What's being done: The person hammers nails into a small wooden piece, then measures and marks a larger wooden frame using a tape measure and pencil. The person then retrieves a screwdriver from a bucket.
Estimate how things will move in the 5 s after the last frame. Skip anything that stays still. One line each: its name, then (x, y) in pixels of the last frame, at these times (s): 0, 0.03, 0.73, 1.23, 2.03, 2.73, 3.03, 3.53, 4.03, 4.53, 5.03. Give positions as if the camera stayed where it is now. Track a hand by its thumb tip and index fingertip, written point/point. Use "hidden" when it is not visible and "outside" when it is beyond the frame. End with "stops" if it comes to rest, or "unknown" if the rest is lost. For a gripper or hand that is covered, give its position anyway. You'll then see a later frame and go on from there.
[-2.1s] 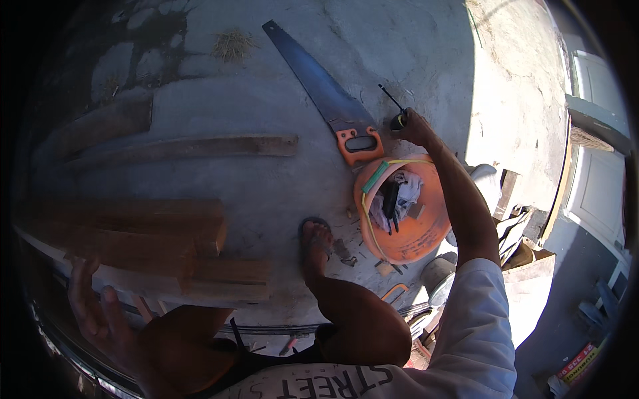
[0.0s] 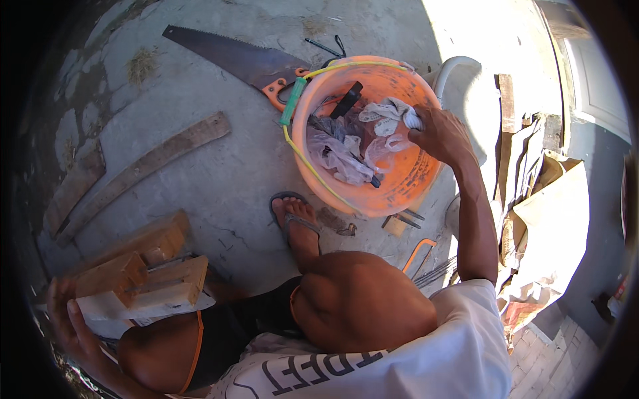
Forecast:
white cloth glove: (389, 116) (403, 119) (389, 112) hidden hidden hidden hidden hidden hidden hidden hidden
translucent plastic bag: (339, 158) (339, 158) (339, 158) (356, 143) (344, 141) (352, 140) (353, 136) (347, 145) (356, 147) (384, 153) (384, 153)
right hand: (414, 132)/(415, 119) (420, 131)/(422, 120) (382, 145)/(380, 134) (390, 138)/(389, 119) (360, 137)/(361, 137) (348, 150)/(346, 145) (355, 149)/(353, 146) (345, 163)/(341, 158) (364, 148)/(367, 146) (414, 143)/(411, 152) (408, 144)/(411, 150)

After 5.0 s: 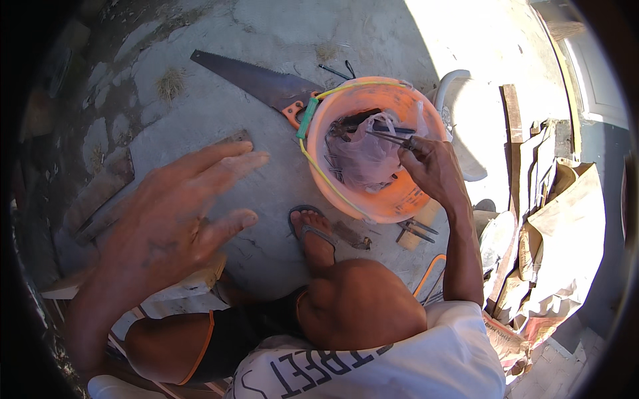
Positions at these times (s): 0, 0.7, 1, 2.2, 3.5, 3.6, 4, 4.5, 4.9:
translucent plastic bag: (363, 156) (363, 156) (363, 156) (365, 149) (366, 153) (366, 153) (366, 153) (381, 148) (365, 140)
bunch of long steel nails: (392, 139) (309, 125) (164, 151) (73, 216) (109, 232) (105, 219) (163, 247) (154, 217) (147, 214)
left hand: (249, 217)/(257, 158) (327, 83)/(332, 109) (160, 95)/(181, 127) (56, 193)/(71, 177) (96, 203)/(110, 201) (109, 208)/(123, 208) (201, 255)/(196, 238) (146, 187)/(163, 185) (118, 182)/(149, 190)
right hand: (404, 154)/(407, 160) (382, 103)/(376, 103) (276, 122)/(248, 113) (359, 151)/(358, 147) (400, 116)/(393, 111) (369, 119)/(360, 112) (209, 252)/(192, 230) (384, 155)/(384, 156) (360, 152)/(361, 153)

